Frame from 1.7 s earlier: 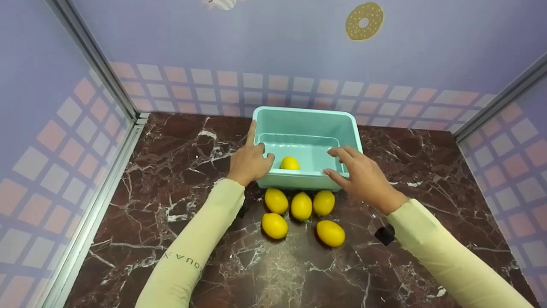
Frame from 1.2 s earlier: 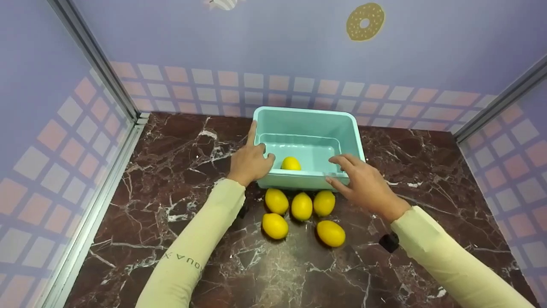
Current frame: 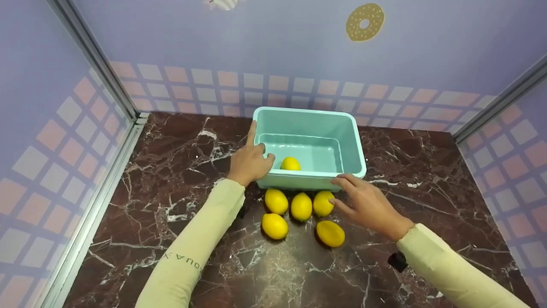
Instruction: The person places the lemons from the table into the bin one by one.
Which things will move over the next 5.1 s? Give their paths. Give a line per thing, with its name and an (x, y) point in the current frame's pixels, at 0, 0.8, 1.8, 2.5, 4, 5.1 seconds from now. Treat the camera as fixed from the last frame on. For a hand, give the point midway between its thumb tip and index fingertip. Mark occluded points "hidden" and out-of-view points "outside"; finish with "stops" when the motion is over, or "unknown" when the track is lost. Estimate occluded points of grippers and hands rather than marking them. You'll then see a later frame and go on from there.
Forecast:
right hand: (328, 188) (324, 200) (322, 219) (319, 227) (312, 232) (315, 220)

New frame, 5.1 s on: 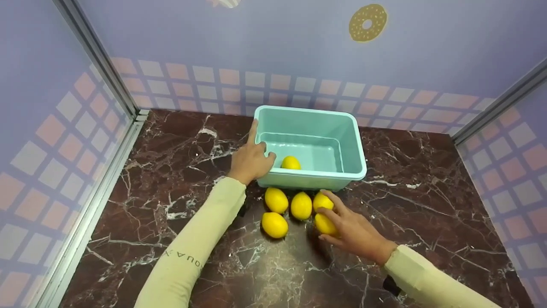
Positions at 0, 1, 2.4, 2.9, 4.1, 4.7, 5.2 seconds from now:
yellow lemon: (327, 224) (331, 210) (332, 193) (332, 189) (335, 178) (338, 173) (337, 169)
right hand: (315, 220) (320, 204) (322, 186) (321, 183) (324, 173) (327, 168) (326, 163)

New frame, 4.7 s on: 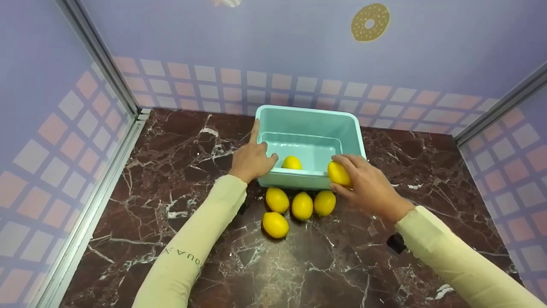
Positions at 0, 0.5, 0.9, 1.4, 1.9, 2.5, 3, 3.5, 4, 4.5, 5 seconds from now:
yellow lemon: (339, 174) (338, 169) (338, 165) (335, 162) (335, 161) (331, 159) (329, 156) (329, 154) (327, 153) (325, 151) (323, 149)
right hand: (329, 168) (327, 163) (327, 160) (324, 157) (324, 156) (319, 154) (316, 152) (316, 150) unknown

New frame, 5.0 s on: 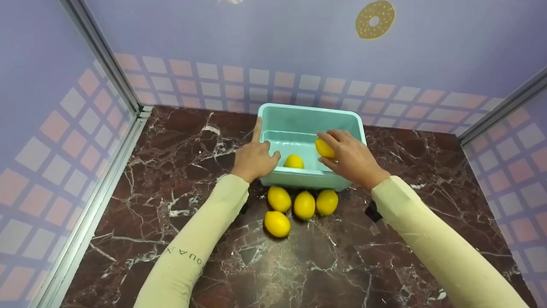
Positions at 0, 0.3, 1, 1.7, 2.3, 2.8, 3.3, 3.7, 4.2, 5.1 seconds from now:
yellow lemon: (327, 148) (327, 147) (328, 147) (317, 170) stops
right hand: (315, 144) (315, 143) (316, 143) (320, 141) (322, 143) (321, 147) (318, 152) (317, 157) (315, 162) (309, 179)

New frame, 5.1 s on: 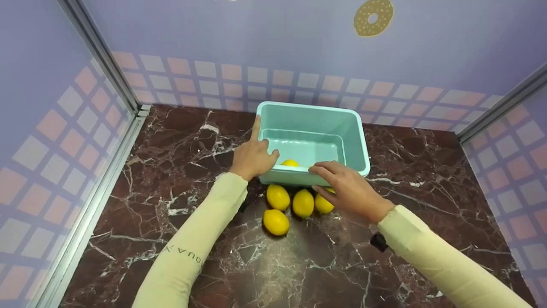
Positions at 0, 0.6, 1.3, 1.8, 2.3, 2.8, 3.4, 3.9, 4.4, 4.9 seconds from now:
right hand: (308, 177) (302, 189) (300, 196) (298, 202) (297, 202) stops

